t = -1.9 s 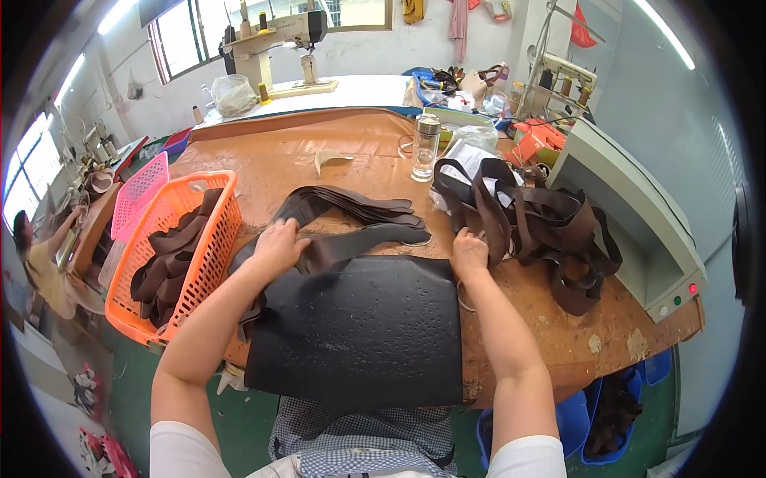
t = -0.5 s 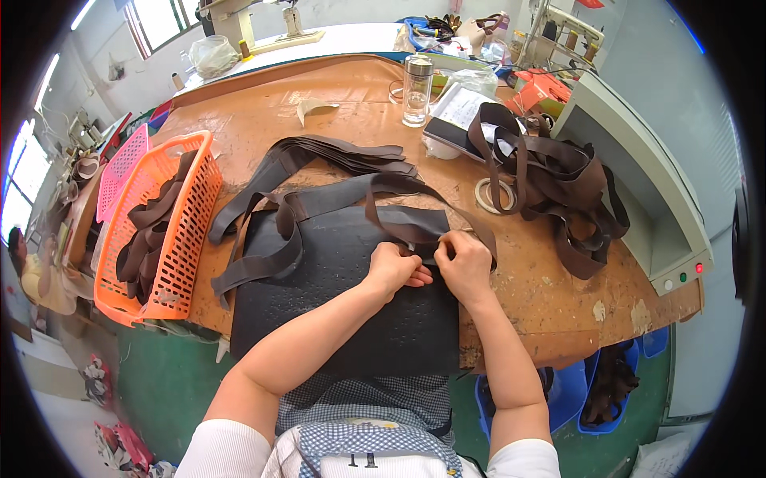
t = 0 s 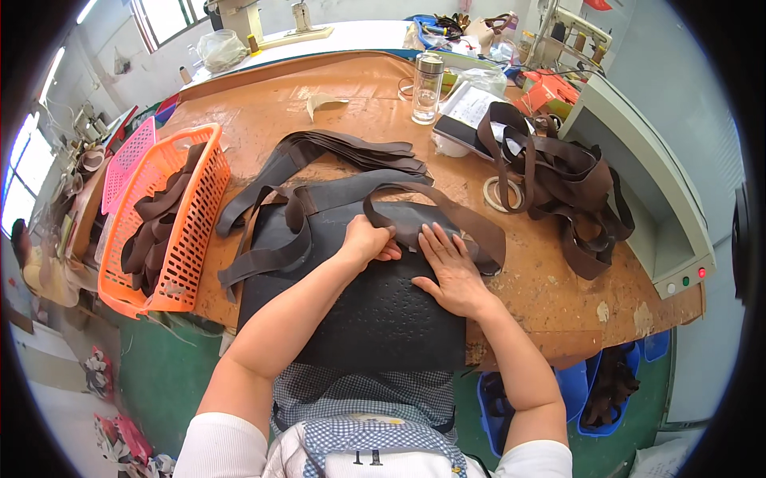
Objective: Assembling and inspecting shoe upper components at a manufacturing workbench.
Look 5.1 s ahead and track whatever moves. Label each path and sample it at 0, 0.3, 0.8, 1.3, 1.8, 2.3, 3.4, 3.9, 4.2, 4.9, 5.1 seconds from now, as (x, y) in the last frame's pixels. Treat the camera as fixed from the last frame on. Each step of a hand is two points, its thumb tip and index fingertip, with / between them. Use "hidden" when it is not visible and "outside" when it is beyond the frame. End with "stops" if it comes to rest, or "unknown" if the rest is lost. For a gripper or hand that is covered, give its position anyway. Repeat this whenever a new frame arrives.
brown leather strip joined in a loop: (433, 227) (436, 238) (473, 226) (529, 247) (529, 247) (529, 247) hidden hidden hidden hidden hidden
brown leather strip with grey backing: (299, 206) (299, 206) (305, 200) (336, 227) (358, 286) (326, 298) (407, 348) (347, 348) (413, 338) (366, 341) (346, 320)
left hand: (392, 228)/(392, 235) (392, 229)/(392, 239) (328, 242)/(314, 219) (334, 290)/(332, 278) (334, 338)/(331, 328) (320, 326)/(323, 319) (387, 296)/(383, 291) (370, 281)/(366, 276) (381, 297)/(378, 290) (389, 315)/(388, 322) (363, 319)/(371, 304)
right hand: (416, 279)/(424, 233) (421, 319)/(420, 276) (505, 276)/(504, 258) (365, 340)/(353, 326) (377, 311)/(365, 326) (343, 344)/(337, 342) (407, 298)/(410, 282) (389, 307)/(389, 270) (433, 273)/(424, 282) (418, 295)/(416, 302) (409, 299)/(404, 308)

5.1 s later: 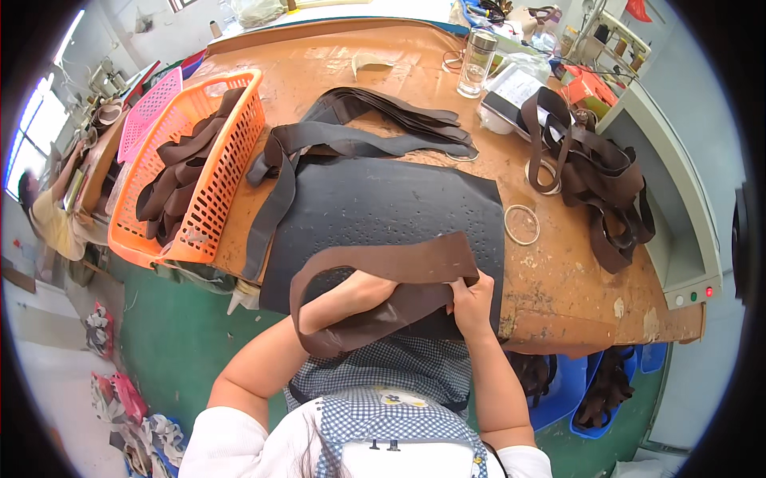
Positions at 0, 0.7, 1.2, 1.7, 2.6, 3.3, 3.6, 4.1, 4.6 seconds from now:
brown leather strip with grey backing: (383, 281) (376, 284) (381, 281) (348, 307) (599, 244) (571, 256) stops
brown and grey leather strip with a seam: hidden hidden hidden hidden (311, 148) (272, 186) (269, 185) (369, 273) (417, 257)
left hand: (397, 282)/(407, 268) (409, 271)/(414, 264) (420, 268)/(412, 283) (398, 283)/(393, 285) (330, 237)/(335, 230) (241, 188)/(235, 184) (264, 164)/(258, 162) (307, 303)/(301, 300) (408, 178)/(410, 167)
right hand: (449, 266)/(442, 274) (438, 269)/(433, 267) (432, 269)/(430, 278) (412, 271)/(419, 271) (610, 281)/(633, 260) (411, 254)/(402, 248) (351, 277)/(339, 283) (410, 236)/(393, 239) (435, 260)/(410, 254)

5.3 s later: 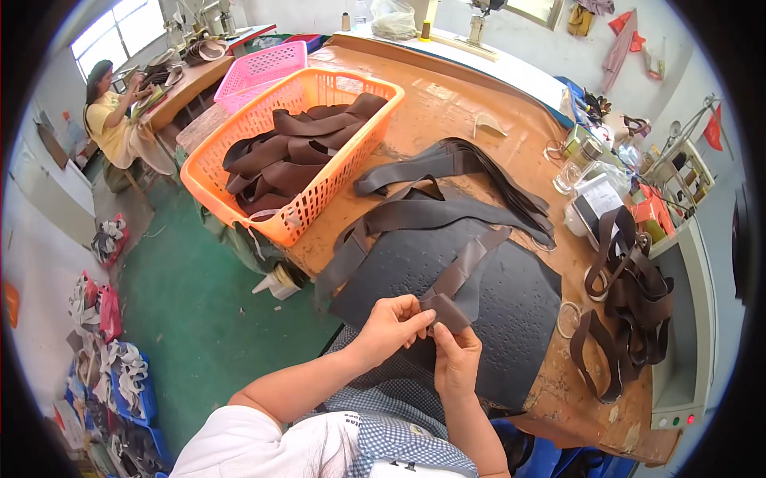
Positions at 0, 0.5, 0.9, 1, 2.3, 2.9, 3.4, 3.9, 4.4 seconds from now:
brown and grey leather strip with a seam: (450, 305) (449, 304) (456, 307) (463, 305) (563, 375) (537, 368) (521, 376) (455, 315) (433, 368)
brown leather strip with pale tape: hidden hidden hidden (416, 215) (514, 267) (468, 281) (490, 276) (475, 343) (473, 343)
left hand: (432, 312)/(425, 323) (429, 308)/(426, 315) (433, 311)/(430, 319) (440, 313)/(437, 324) (499, 283)/(504, 278) (400, 269)/(426, 266) (485, 278)/(488, 268) (450, 347)/(465, 334) (450, 347)/(457, 324)
right hand: (439, 323)/(441, 309) (437, 321)/(437, 307) (444, 322)/(448, 306) (450, 323)/(454, 306) (548, 380)/(553, 372) (505, 371)/(514, 359) (517, 394)/(512, 372) (471, 332)/(468, 317) (470, 351)/(460, 329)

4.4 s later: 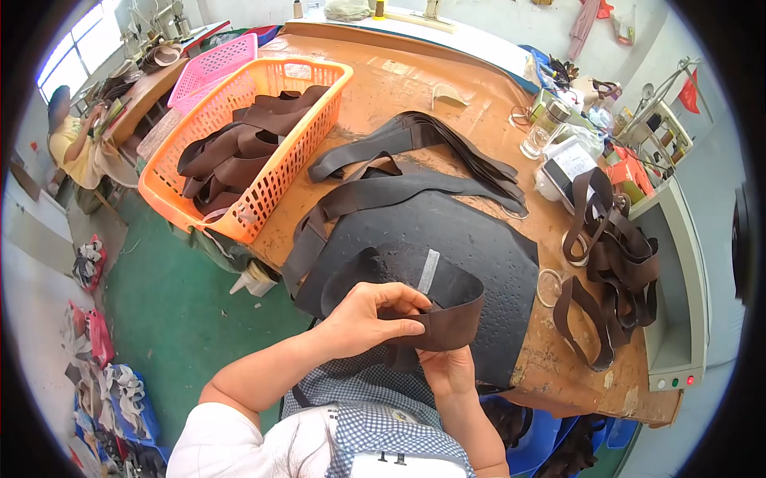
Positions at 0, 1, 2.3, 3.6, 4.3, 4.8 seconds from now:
brown and grey leather strip with a seam: (407, 353) hidden (490, 266) (448, 280) (439, 289) (428, 293)
brown leather strip with pale tape: (445, 323) (443, 319) (460, 317) (434, 311) (429, 320) (430, 318)
left hand: (420, 330)/(425, 304) (417, 327)/(420, 313) (426, 316)/(435, 306) (413, 333)/(415, 317) (411, 335)/(414, 323) (408, 310)/(413, 317)
right hand: (444, 331)/(432, 309) (439, 327)/(432, 305) (501, 324)/(504, 280) (435, 318)/(444, 298) (439, 316)/(441, 298) (424, 322)/(430, 308)

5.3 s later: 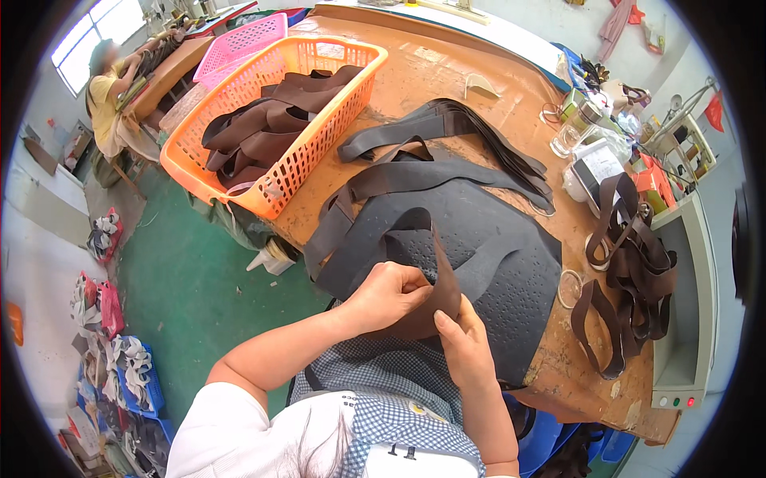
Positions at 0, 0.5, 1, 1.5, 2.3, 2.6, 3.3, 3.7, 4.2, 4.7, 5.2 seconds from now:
brown and grey leather strip with a seam: (479, 272) (511, 287) (494, 299) (498, 277) (512, 285) (495, 276) (506, 283) (500, 279) (499, 288) stops
brown leather strip with pale tape: (437, 299) (458, 305) (466, 315) (464, 321) (464, 323) (457, 334) (464, 324) (451, 327) (458, 330) (456, 327) (453, 325)
left hand: (427, 287)/(425, 290) (443, 327)/(446, 299) (451, 328)/(458, 301) (447, 329)/(449, 315) (438, 335)/(440, 323) (440, 338)/(440, 326) (448, 342)/(448, 331) (440, 326)/(436, 326) (432, 335)/(436, 323) (427, 331)/(424, 321) (427, 325)/(422, 318)
right hand: (439, 314)/(433, 290) (470, 309)/(472, 297) (487, 321)/(492, 296) (479, 324)/(478, 305) (459, 329)/(475, 310) (483, 329)/(479, 308) (464, 317)/(474, 304) (479, 309)/(482, 290) (487, 326)/(486, 318) (481, 323)/(487, 318) (477, 320)/(481, 309)

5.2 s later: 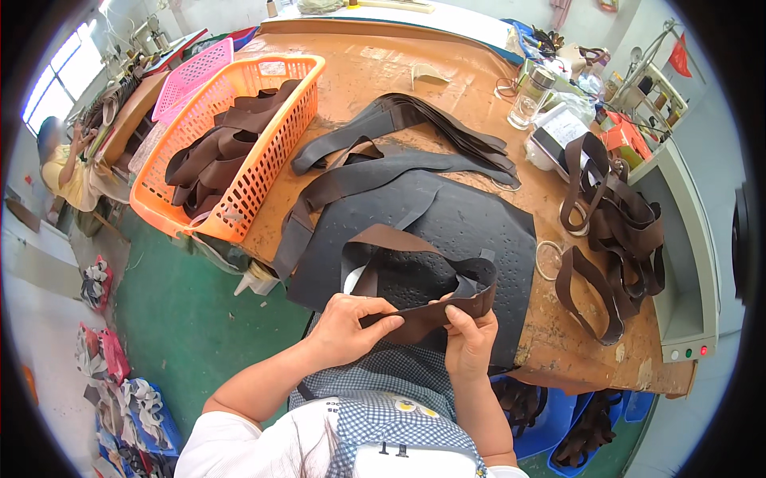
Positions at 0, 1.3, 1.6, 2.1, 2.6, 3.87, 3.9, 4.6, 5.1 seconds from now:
brown and grey leather strip with a seam: (472, 277) (465, 279) (465, 278) (475, 259) (466, 260) (479, 257) (481, 257) (461, 279) (473, 293)
brown leather strip with pale tape: (425, 318) (426, 324) (426, 323) (431, 328) (431, 326) (427, 318) (427, 318) (380, 229) (396, 182)
left hand: (399, 322)/(394, 315) (410, 332)/(411, 316) (408, 334)/(409, 316) (399, 324)/(405, 313) (386, 320)/(392, 307) (387, 325)/(398, 287) (392, 327)/(403, 287) (386, 235)/(385, 220) (397, 170)/(390, 146)
right hand: (450, 310)/(452, 298) (448, 309)/(453, 297) (447, 308)/(451, 294) (511, 286)/(495, 277) (493, 298)/(472, 277) (488, 291)/(471, 264) (487, 290)/(472, 263) (478, 284)/(498, 255) (543, 293)/(564, 264)

